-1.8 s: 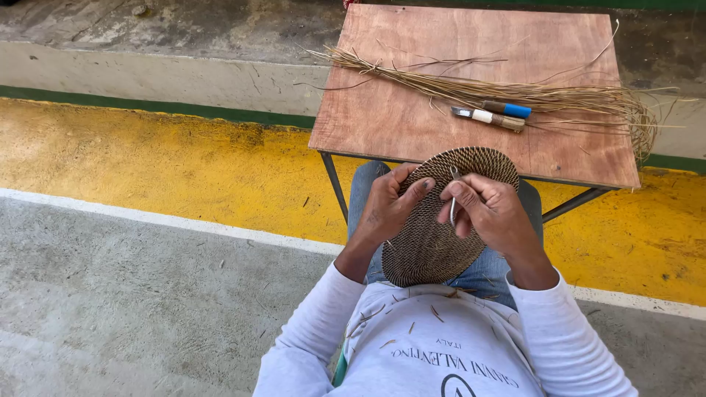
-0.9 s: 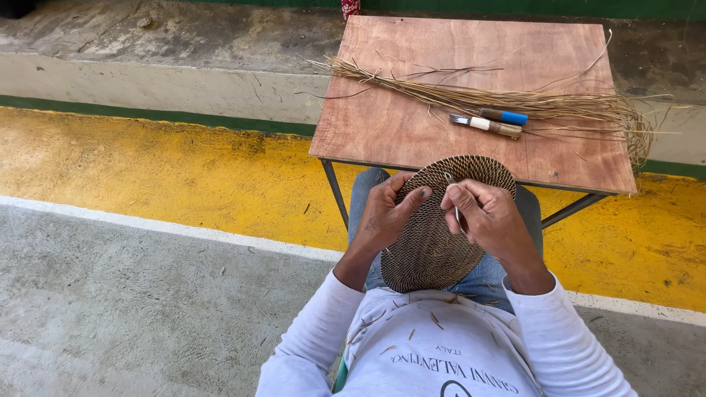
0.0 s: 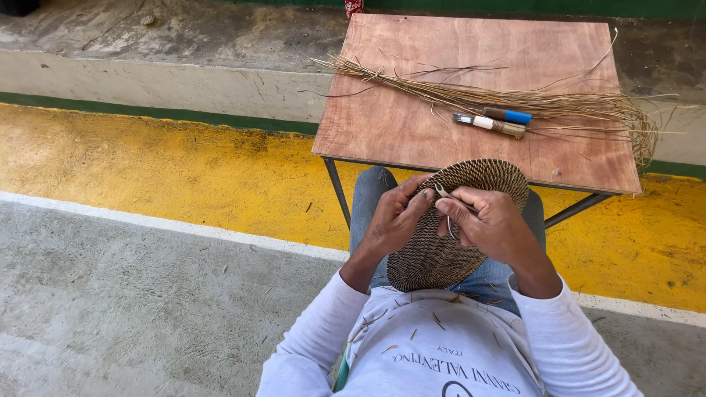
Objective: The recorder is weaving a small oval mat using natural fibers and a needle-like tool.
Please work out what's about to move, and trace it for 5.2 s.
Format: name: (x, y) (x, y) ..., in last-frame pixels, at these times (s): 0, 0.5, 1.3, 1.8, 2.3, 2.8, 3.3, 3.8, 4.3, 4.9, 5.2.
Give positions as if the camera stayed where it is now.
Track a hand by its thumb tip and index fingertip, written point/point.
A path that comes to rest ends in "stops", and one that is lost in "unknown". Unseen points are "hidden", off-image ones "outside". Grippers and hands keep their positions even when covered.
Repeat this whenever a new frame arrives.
oval woven mat: (453, 225) (454, 227) (453, 226) (443, 221) (404, 200) (431, 188) (424, 191) (440, 211) (440, 218) (440, 230) (439, 230)
small metal nippers: (447, 207) (446, 212) (445, 207) (468, 208) (457, 267) (439, 249) (457, 249) (450, 241) (452, 247) (452, 255) (450, 257)
left hand: (429, 192)/(442, 179) (426, 192)/(442, 181) (425, 190)/(440, 178) (413, 185)/(425, 175) (376, 205)/(379, 199) (397, 206)/(398, 197) (392, 205)/(396, 200) (406, 224)/(409, 213) (411, 231)/(411, 218) (411, 244)/(410, 231) (410, 244)/(410, 231)
right hand: (440, 205)/(440, 218) (437, 208)/(437, 219) (438, 204)/(436, 217) (471, 197)/(458, 214) (456, 265)/(448, 275) (439, 244)/(430, 256) (458, 246)/(448, 253) (449, 232)/(440, 244) (449, 242)/(442, 255) (447, 253)/(443, 264) (445, 254)/(440, 263)

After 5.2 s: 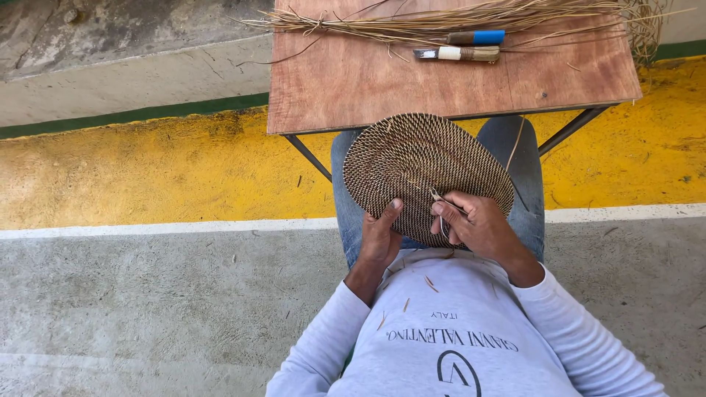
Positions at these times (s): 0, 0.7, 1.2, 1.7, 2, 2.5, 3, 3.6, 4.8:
oval woven mat: (427, 180) (426, 186) stops
small metal nippers: (441, 208) (437, 210) (428, 214) (430, 215) (430, 213) (435, 213) (430, 213) (430, 208) (430, 206)
left hand: (397, 203)/(397, 187) (370, 190)/(328, 167) (408, 196)/(391, 129) (412, 192)/(396, 124) (419, 193)/(397, 126) (425, 198)/(405, 127) (416, 186)/(402, 123) (411, 193)/(403, 128) (413, 196)/(401, 125)
right hand: (435, 208)/(433, 217) (430, 205)/(431, 221) (421, 208)/(425, 225) (423, 210)/(423, 223) (422, 206)/(424, 220) (426, 204)/(431, 224) (418, 213)/(422, 223) (422, 207)/(427, 221) (421, 202)/(430, 220)

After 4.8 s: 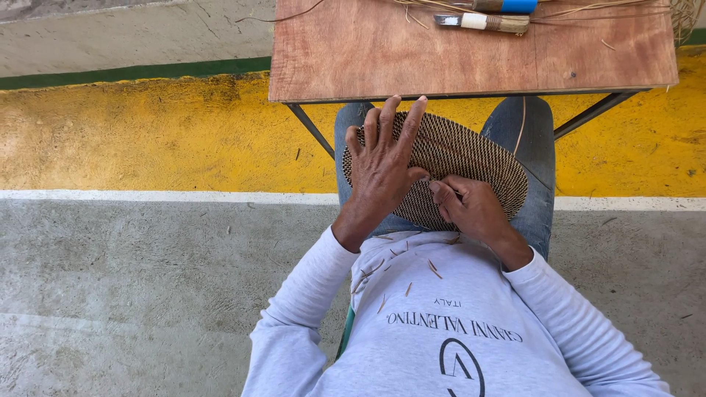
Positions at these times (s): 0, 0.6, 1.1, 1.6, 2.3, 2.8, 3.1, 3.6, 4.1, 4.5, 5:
oval woven mat: (435, 172) (433, 174) (441, 165) (407, 123) (457, 160) (457, 160) (457, 162) (455, 157) (449, 145) (434, 162) (427, 171)
small metal nippers: (441, 192) (488, 160) (519, 142) (520, 160) (490, 157) (491, 156) (491, 157) (500, 142) (544, 150) (505, 212) (485, 211)
left hand: (424, 181)/(420, 103) (425, 159)/(409, 100) (375, 158)/(381, 143) (400, 88)/(386, 70) (458, 124)/(440, 112) (459, 124)/(442, 109) (460, 125)/(441, 115) (471, 108)/(450, 93) (417, 148)/(417, 133) (425, 118)/(420, 96) (462, 158)/(462, 132)
right hand: (433, 187)/(440, 206) (482, 158)/(478, 151) (499, 142)/(500, 137) (515, 151)/(514, 154) (484, 152)/(474, 153) (485, 151)/(473, 156) (485, 145)/(474, 158) (503, 124)/(489, 149) (557, 142)/(533, 154) (498, 218)/(490, 215) (475, 215)/(476, 223)

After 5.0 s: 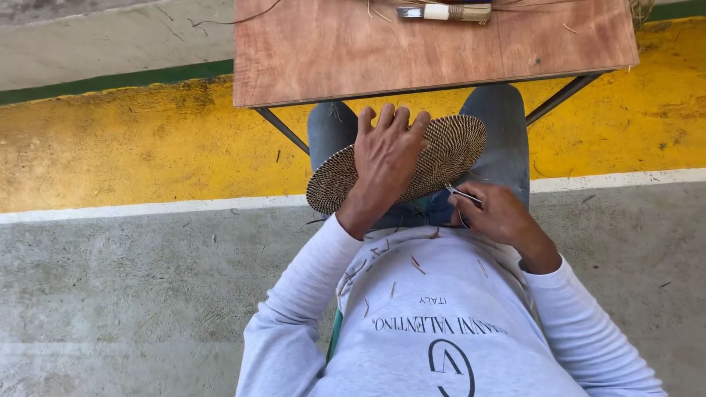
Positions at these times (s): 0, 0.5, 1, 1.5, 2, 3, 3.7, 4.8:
small metal nippers: (461, 197) (462, 203) (461, 198) (458, 194) (459, 194) (455, 194) (454, 193) (503, 154)
left hand: (430, 148)/(427, 122) (441, 156)/(446, 121) (437, 167)/(444, 119) (436, 161)/(444, 115) (441, 169)/(446, 117) (443, 175)/(450, 116) (440, 179)/(451, 120) (434, 141)/(432, 103)
right hand: (452, 203)/(454, 210) (449, 207)/(451, 214) (451, 197)/(448, 201) (445, 195)/(447, 206) (448, 190)/(449, 204) (447, 198)/(446, 205) (444, 192)/(446, 204) (480, 157)/(491, 149)

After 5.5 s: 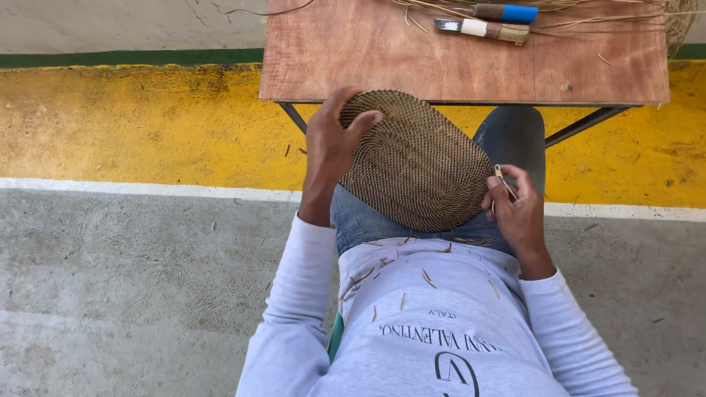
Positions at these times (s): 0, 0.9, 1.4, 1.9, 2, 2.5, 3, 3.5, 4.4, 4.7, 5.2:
small metal nippers: (504, 183) (432, 189) (434, 189) (431, 187) (430, 187) (428, 191) (434, 190) (434, 188) (424, 198) stops
left hand: (377, 111)/(359, 91) (398, 114)/(371, 79) (399, 116)/(371, 82) stops
right hand: (488, 182)/(489, 178) (426, 181)/(420, 194) (430, 176)/(426, 196) (428, 173)/(423, 196) (429, 174)/(424, 197) (429, 182)/(421, 195) (430, 176)/(423, 195) (431, 173)/(425, 193) (424, 189)/(415, 200) stops

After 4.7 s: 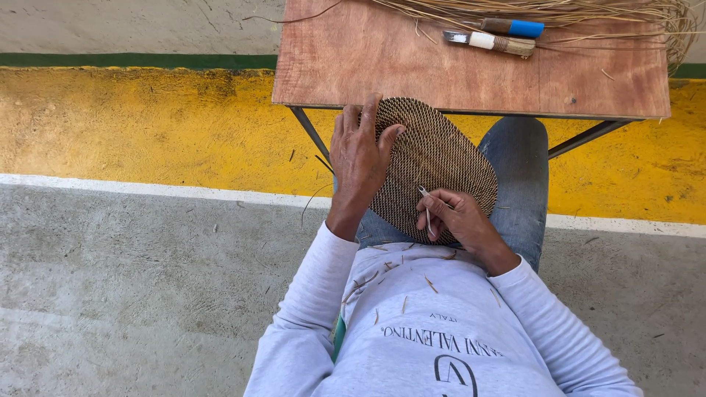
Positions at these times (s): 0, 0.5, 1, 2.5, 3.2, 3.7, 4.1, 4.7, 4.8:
small metal nippers: (427, 206) (429, 206) (434, 206) (432, 187) stops
left hand: (402, 128)/(376, 94) (403, 128)/(377, 94) (400, 129)/(374, 96) (417, 149)/(374, 96) (432, 167)/(386, 95) (429, 163)/(386, 95) (426, 156)/(388, 95) (426, 151)/(389, 95) (430, 159)/(391, 95)
right hand: (428, 198)/(419, 212) (428, 197)/(420, 210) (433, 195)/(429, 214) (429, 179)/(425, 192) (433, 174)/(426, 193) (428, 183)/(421, 190) (425, 177)/(420, 188) stops

